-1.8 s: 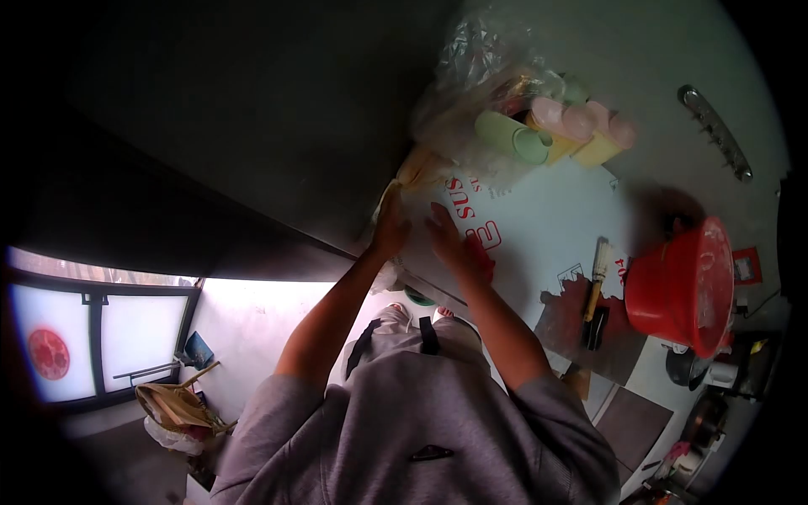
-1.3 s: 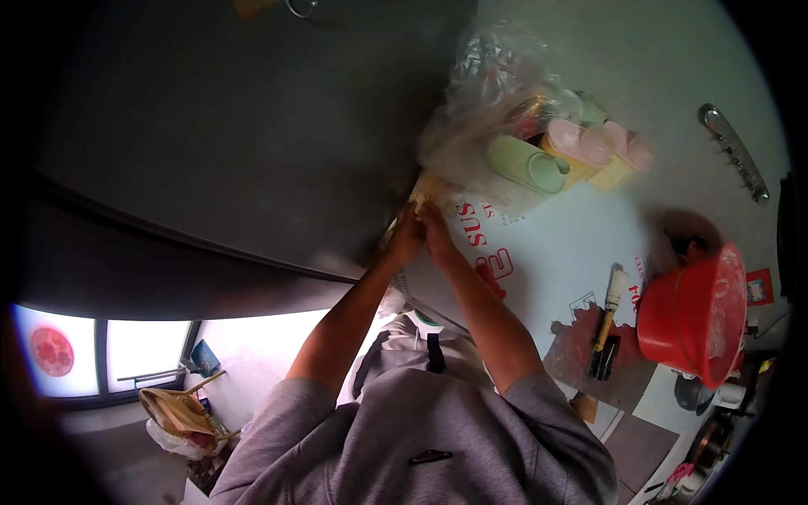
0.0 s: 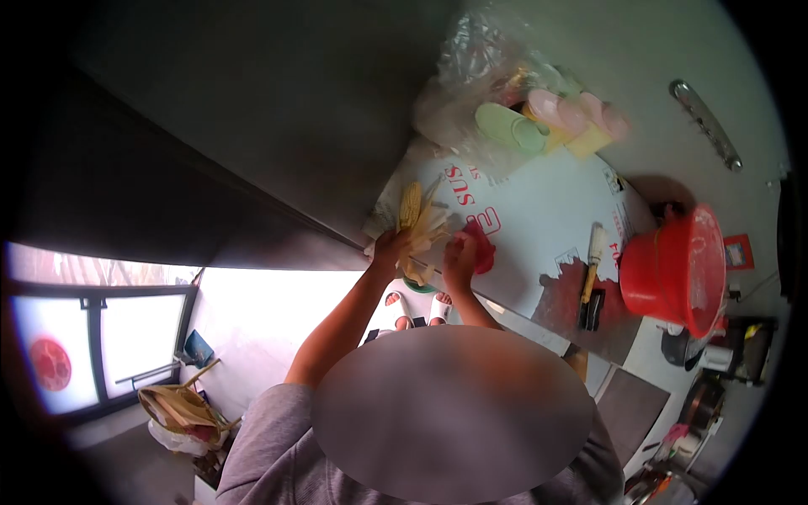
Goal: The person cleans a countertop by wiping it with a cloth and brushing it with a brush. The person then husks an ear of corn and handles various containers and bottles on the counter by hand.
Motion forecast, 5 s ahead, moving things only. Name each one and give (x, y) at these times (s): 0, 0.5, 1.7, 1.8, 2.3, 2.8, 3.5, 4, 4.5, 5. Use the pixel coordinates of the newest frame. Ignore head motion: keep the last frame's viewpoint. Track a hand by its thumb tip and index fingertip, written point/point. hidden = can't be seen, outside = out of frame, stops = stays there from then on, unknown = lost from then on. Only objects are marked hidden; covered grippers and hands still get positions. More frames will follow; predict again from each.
ear of corn with husk: (412, 212) (498, 254) (570, 379) (564, 379) (554, 369) (554, 369) hidden hidden hidden hidden
clear container with green lid: (508, 134) (508, 134) (508, 134) (508, 134) (508, 134) (508, 134) (508, 134) (506, 134) (517, 144) (571, 196)
left hand: (407, 231)/(410, 228) (489, 282)/(493, 269) (578, 409)/(587, 391) (574, 400)/(583, 381) (571, 373)/(576, 354) (522, 314)/(525, 291) (478, 234)/(475, 209) (508, 196)/(495, 161) (500, 194)/(494, 157) (534, 232)/(541, 203)
right hand: (448, 245)/(454, 233) (494, 285)/(508, 277) (584, 419)/(593, 418) (585, 421)/(594, 418) (578, 384)/(584, 378) (536, 324)/(545, 311) (505, 241)/(528, 221) (513, 168)/(539, 143) (511, 172)/(536, 158) (545, 220)/(581, 217)

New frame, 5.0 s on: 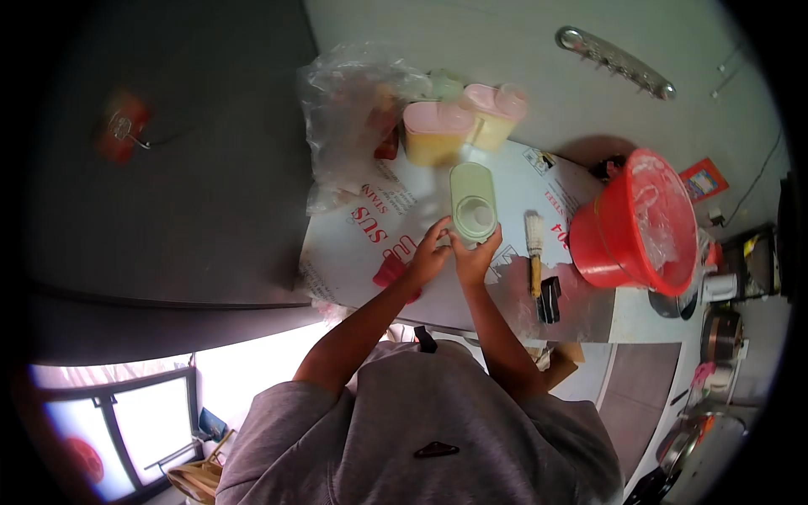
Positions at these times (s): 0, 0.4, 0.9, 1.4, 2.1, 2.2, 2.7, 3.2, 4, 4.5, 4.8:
large clear plastic bag: (347, 126) (347, 126) (344, 130) (345, 131) (351, 165) (348, 166) (346, 179) (340, 179) (345, 185) (345, 168) (349, 140)
left hand: (447, 249)/(446, 217) (425, 245)/(419, 217) (341, 214)/(334, 192) (338, 214)/(317, 198) (362, 242)/(357, 246) (362, 245)/(357, 249) (356, 262)/(354, 264) (367, 251)/(352, 239) (350, 245)/(352, 244) (347, 231)/(337, 222) (370, 199)/(338, 179)
right hand: (451, 235)/(491, 218) (444, 262)/(469, 248) (367, 200)/(367, 191) (366, 190)/(372, 174) (390, 244)/(390, 241) (391, 247)/(391, 243) (390, 252)/(399, 233) (373, 272)/(380, 277) (398, 213)/(412, 190) (381, 160)/(386, 144) (393, 134)/(393, 119)

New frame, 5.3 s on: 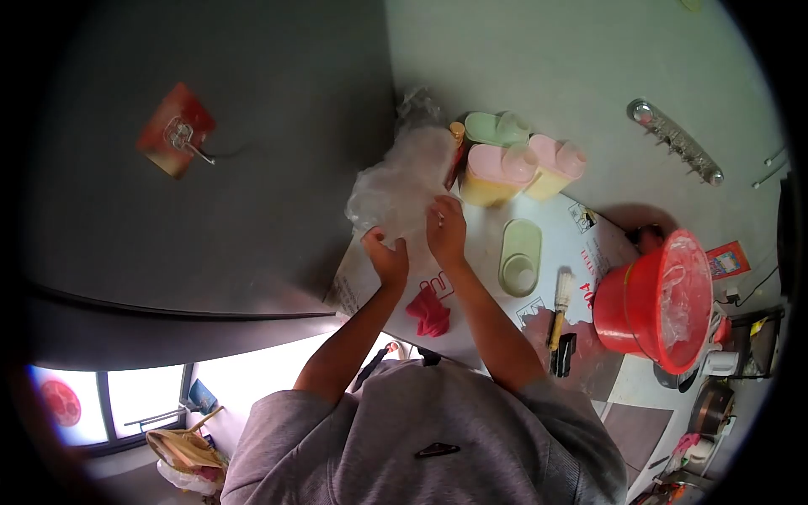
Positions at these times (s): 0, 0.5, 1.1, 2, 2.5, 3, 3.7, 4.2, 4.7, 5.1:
large clear plastic bag: (401, 187) (433, 226) (437, 263) (509, 332) (510, 324) (531, 348) (512, 353) (537, 383) (556, 413) (556, 420)
left hand: (394, 242)/(375, 227) (399, 251)/(393, 232) (419, 309)/(425, 302) (526, 395)/(536, 378) (540, 379)/(544, 361) (542, 392)/(564, 372) (547, 373)/(541, 381) (580, 423)/(576, 426) (601, 444)/(600, 427) (591, 425)/(591, 409)
right hand: (435, 212)/(431, 207) (413, 280)/(409, 280) (423, 323)/(443, 295) (554, 384)/(555, 373) (544, 400)/(557, 386) (572, 392)/(576, 383) (541, 409)/(549, 401) (567, 434)/(568, 429) (579, 460)/(592, 463) (578, 458)/(590, 459)

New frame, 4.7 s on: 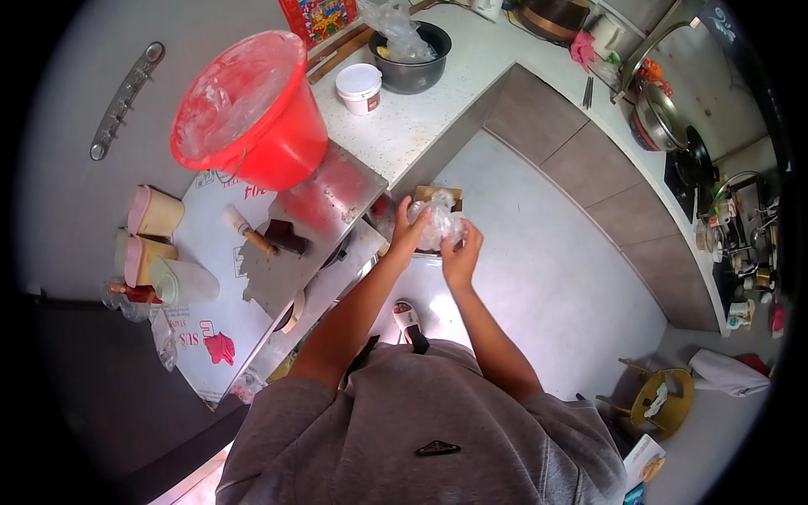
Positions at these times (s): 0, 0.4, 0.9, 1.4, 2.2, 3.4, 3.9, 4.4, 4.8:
left hand: (424, 207)/(410, 199) (393, 216)/(380, 208) (371, 238)/(363, 227) (275, 294)/(260, 282) (202, 355)/(194, 351) (175, 354)/(174, 357) (180, 360)/(180, 365) (167, 352)/(169, 355) (161, 350)/(161, 353)
right hand: (443, 241)/(464, 219) (455, 236)/(470, 215) (395, 257)/(403, 236) (283, 290)/(279, 265) (201, 345)/(192, 331) (187, 336)/(178, 327) (180, 342)/(171, 332) (189, 342)/(178, 333) (181, 340)/(172, 328)

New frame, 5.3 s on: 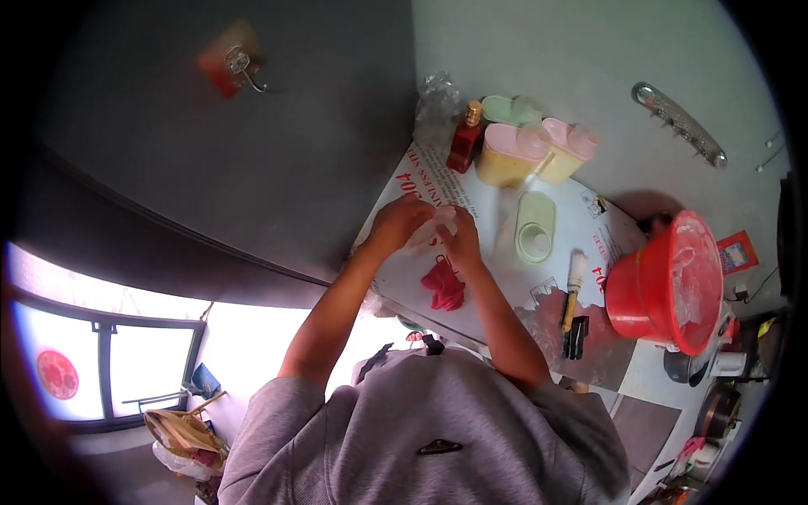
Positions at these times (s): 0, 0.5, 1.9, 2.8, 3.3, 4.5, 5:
flat white plastic packet: (431, 225) (465, 242) (560, 320) (553, 337) (567, 329) (593, 323) (593, 323)
small clear plastic wrapper: (427, 235) (466, 253) (565, 328) (552, 355) (560, 356) (602, 370) (602, 370)
left hand: (429, 220)/(429, 210) (436, 263)/(431, 252) (544, 320)/(543, 314) (563, 328)/(562, 317) (569, 305)/(562, 296) (531, 312)/(528, 296) (459, 301)/(457, 277)
right hand: (440, 227)/(443, 211) (481, 262)/(482, 257) (570, 339)/(574, 342) (570, 341)/(579, 332) (581, 346)/(585, 340) (563, 334)/(568, 322) (544, 318)/(547, 313)

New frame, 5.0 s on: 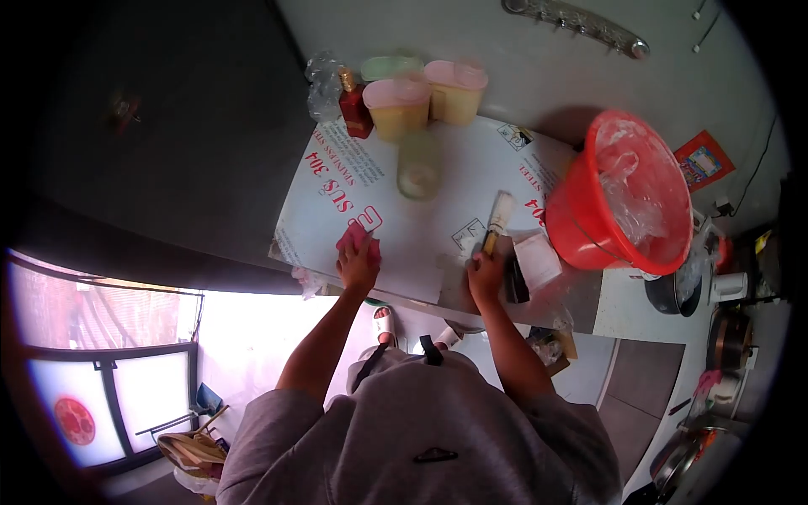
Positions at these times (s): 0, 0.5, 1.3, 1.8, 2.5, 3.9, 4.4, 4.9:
wooden-handled brush: (496, 225) (483, 228) (489, 229) (446, 224) (451, 233) stops
red cloth: (357, 244) (394, 247) (464, 253) (474, 257) stops
left hand: (377, 260)/(368, 236) (400, 262)/(394, 246) (436, 260)/(436, 246) (355, 237)/(351, 224) (348, 204)/(352, 190) (540, 319)/(543, 314) (587, 361)/(595, 360) (539, 294)/(550, 289)
right hand: (474, 263)/(476, 257) (464, 264)/(464, 258) (472, 270)/(476, 257) (402, 256)/(412, 243) (372, 246)/(372, 236) (547, 333)/(553, 326) (595, 400)/(603, 401) (561, 320)/(570, 312)

